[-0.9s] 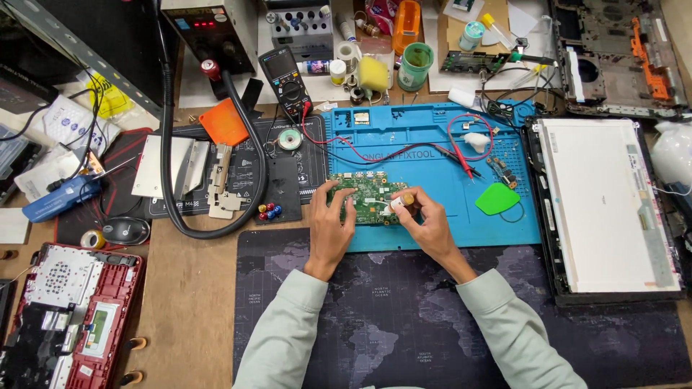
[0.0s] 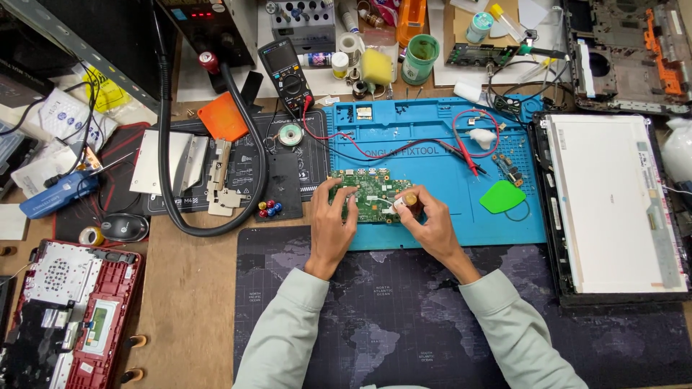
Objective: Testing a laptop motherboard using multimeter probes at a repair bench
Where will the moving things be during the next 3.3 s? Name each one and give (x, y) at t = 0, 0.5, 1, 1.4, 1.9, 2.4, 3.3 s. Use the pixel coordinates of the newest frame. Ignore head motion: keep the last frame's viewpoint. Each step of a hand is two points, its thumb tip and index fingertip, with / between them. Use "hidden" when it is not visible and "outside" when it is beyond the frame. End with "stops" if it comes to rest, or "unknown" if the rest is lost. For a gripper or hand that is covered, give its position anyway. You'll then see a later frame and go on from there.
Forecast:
small brown squeeze bottle with white nozzle: (407, 201) (407, 201) (408, 201) (412, 201) (416, 192) (438, 185) (443, 173)
right hand: (398, 206)/(395, 198) (399, 205)/(397, 199) (400, 206)/(396, 199) (406, 204)/(402, 196) (411, 202)/(411, 183) (428, 193)/(432, 177) (432, 178)/(439, 146)

